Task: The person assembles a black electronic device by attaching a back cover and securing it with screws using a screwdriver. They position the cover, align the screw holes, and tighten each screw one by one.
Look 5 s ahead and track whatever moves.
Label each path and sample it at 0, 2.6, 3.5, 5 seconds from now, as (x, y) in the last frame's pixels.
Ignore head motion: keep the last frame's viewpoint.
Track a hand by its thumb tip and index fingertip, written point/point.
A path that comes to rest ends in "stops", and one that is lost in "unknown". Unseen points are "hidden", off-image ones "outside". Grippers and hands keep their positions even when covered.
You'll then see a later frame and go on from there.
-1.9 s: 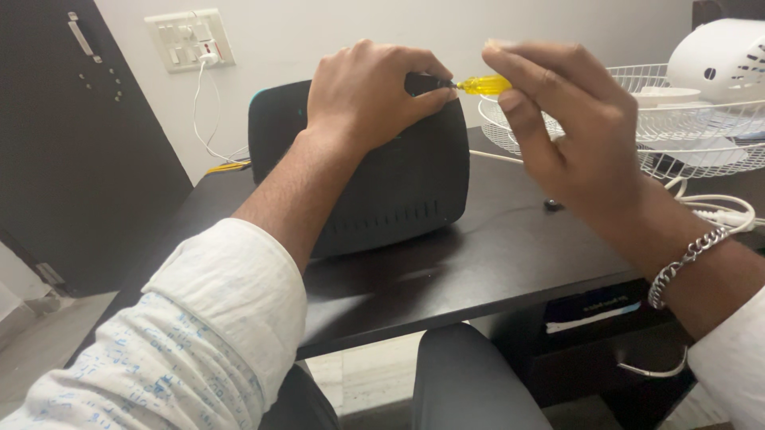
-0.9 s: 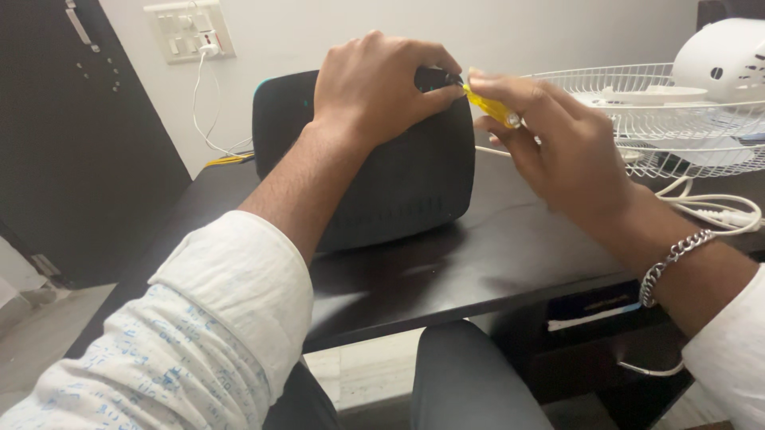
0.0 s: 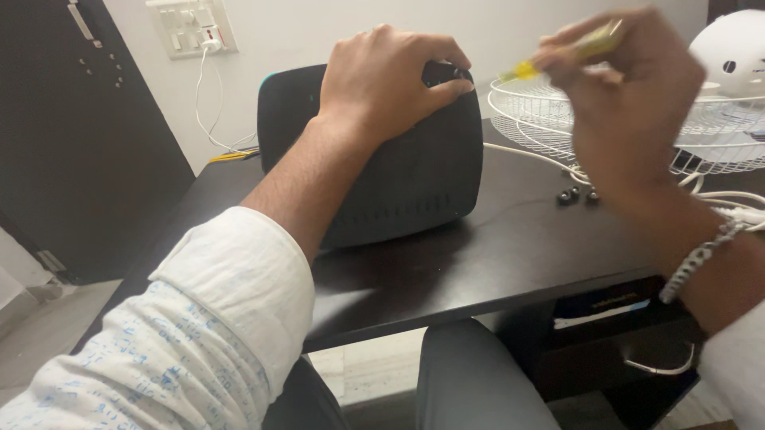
yellow-handled screwdriver: (556, 57) (403, 77) (338, 103) (331, 89)
black plastic fan base: (372, 155) (369, 159) (373, 165) (386, 166)
small rubber foot with screw: hidden (354, 97) (293, 116) (295, 113)
left hand: (464, 87)/(459, 64) (263, 23)/outside (247, 112)/(278, 105) (299, 128)/(296, 91)
right hand: (554, 55)/(568, 46) (358, 105)/(369, 101) (295, 118)/(298, 112) (301, 111)/(322, 105)

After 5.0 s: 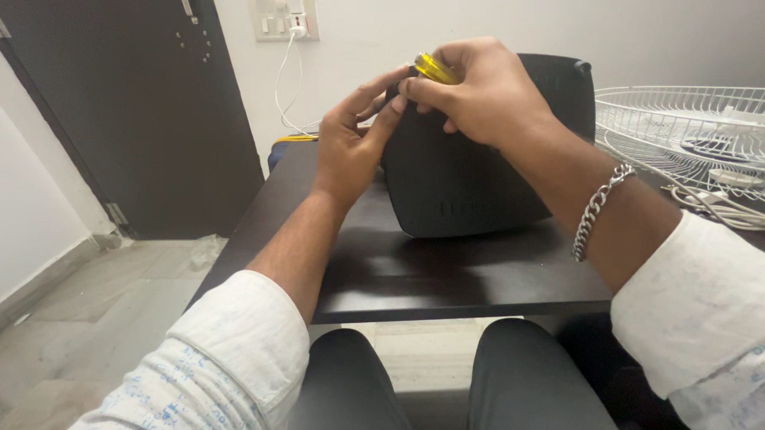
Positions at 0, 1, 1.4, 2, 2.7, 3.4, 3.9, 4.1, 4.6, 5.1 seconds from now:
yellow-handled screwdriver: (438, 72) (485, 78) (462, 105) (463, 103) (460, 111) (451, 113) (451, 98) (452, 98) (443, 83) (436, 90)
left hand: (404, 103)/(405, 70) (399, 98)/(400, 81) (401, 104)/(400, 78) (390, 99)/(400, 76) (400, 101)/(403, 76) (399, 106)/(401, 75) (398, 104)/(402, 81) (396, 102)/(401, 80) (400, 102)/(403, 78) (392, 100)/(398, 89)
right hand: (409, 88)/(423, 86) (457, 70)/(465, 78) (420, 98)/(437, 92) (420, 96)/(446, 93) (416, 104)/(444, 98) (407, 109)/(436, 106) (406, 99)/(427, 83) (406, 101)/(425, 84) (400, 93)/(421, 89) (417, 108)/(410, 78)

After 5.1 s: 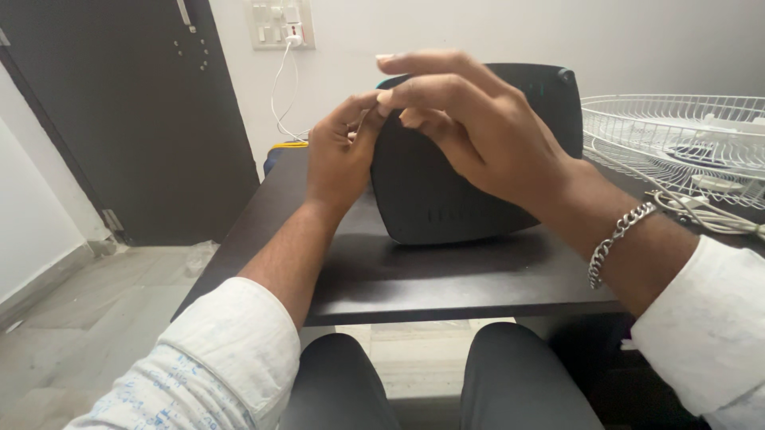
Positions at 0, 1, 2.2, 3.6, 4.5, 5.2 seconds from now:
yellow-handled screwdriver: (426, 97) (412, 113) (412, 109) (422, 89) (411, 108) (404, 108)
left hand: (384, 107)/(390, 95) (392, 106)/(380, 76) (392, 112)/(379, 83) (397, 110)/(389, 84) (384, 110)/(390, 95) (383, 108)/(384, 95)
right hand: (408, 115)/(400, 86) (405, 132)/(410, 106) (417, 129)/(405, 85) (406, 99)/(420, 77) (394, 123)/(397, 51) (391, 122)/(383, 71)

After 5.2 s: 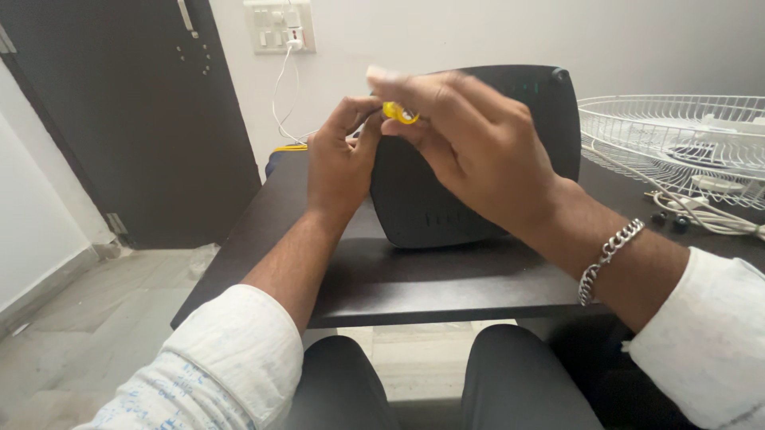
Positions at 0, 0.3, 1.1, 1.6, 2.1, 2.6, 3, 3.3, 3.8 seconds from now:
yellow-handled screwdriver: (399, 112) (391, 108) (395, 126) (451, 101) (436, 95) (430, 95) (417, 100) (417, 102) (426, 97)
left hand: (380, 112)/(381, 99) (381, 111)/(379, 100) (381, 111)/(379, 88) (392, 117)/(383, 90) (395, 109)/(381, 87) (387, 114)/(388, 95) (383, 112)/(375, 105) (381, 109)/(375, 105) (393, 112)/(389, 101)
right hand: (387, 126)/(378, 77) (382, 144)/(376, 89) (389, 139)/(368, 89) (435, 108)/(431, 84) (400, 101)/(403, 110) (392, 113)/(391, 111) (384, 117)/(390, 110) (383, 118)/(390, 113) (388, 116)/(396, 104)

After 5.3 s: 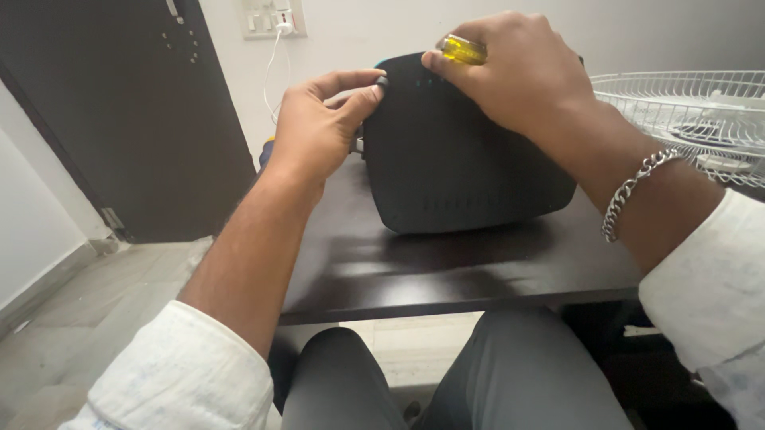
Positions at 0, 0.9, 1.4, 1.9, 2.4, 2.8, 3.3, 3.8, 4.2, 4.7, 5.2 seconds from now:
yellow-handled screwdriver: (464, 51) (434, 77) (430, 75) (429, 77) (435, 76) (436, 74) (438, 75) (445, 76) (509, 50) (446, 109) (445, 97)
left hand: (380, 93)/(382, 80) (380, 100)/(380, 89) (377, 96)/(375, 86) (378, 92)/(370, 83) (381, 85)/(376, 64) (386, 77)/(380, 59) (388, 80)/(388, 60) (401, 88)/(385, 66) (397, 84)/(385, 61) (392, 88)/(384, 62) (391, 88)/(388, 63)
right hand: (432, 62)/(452, 49) (401, 97)/(412, 52) (397, 94)/(408, 53) (398, 95)/(408, 53) (402, 93)/(413, 49) (403, 89)/(414, 44) (405, 90)/(416, 43) (409, 89)/(420, 43) outside/(486, 22) (409, 103)/(436, 92) (406, 85)/(440, 82)

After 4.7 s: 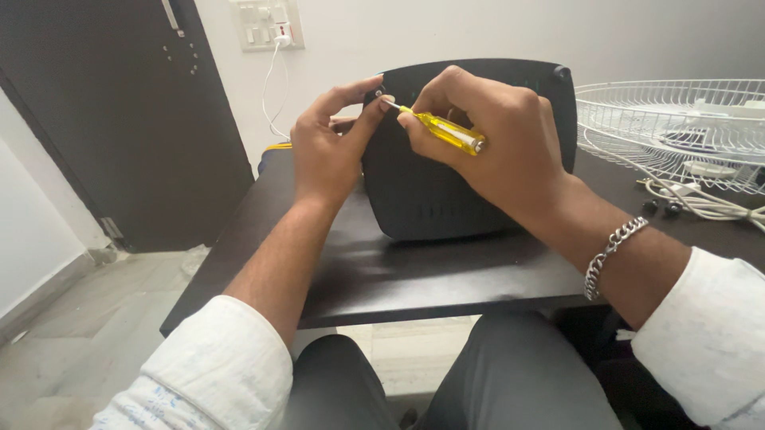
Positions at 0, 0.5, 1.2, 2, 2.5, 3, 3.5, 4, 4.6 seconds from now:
yellow-handled screwdriver: (436, 125) (436, 114) (430, 116) (427, 108) (424, 97) (413, 98) (399, 99) (385, 100) hidden
right hand: (400, 120)/(427, 109) (397, 103)/(431, 100) (393, 108)/(427, 104) (387, 104)/(421, 95) (373, 108)/(419, 82) (373, 152)/(364, 125) (370, 138)/(360, 109) (379, 145)/(371, 118) (387, 133)/(367, 89)

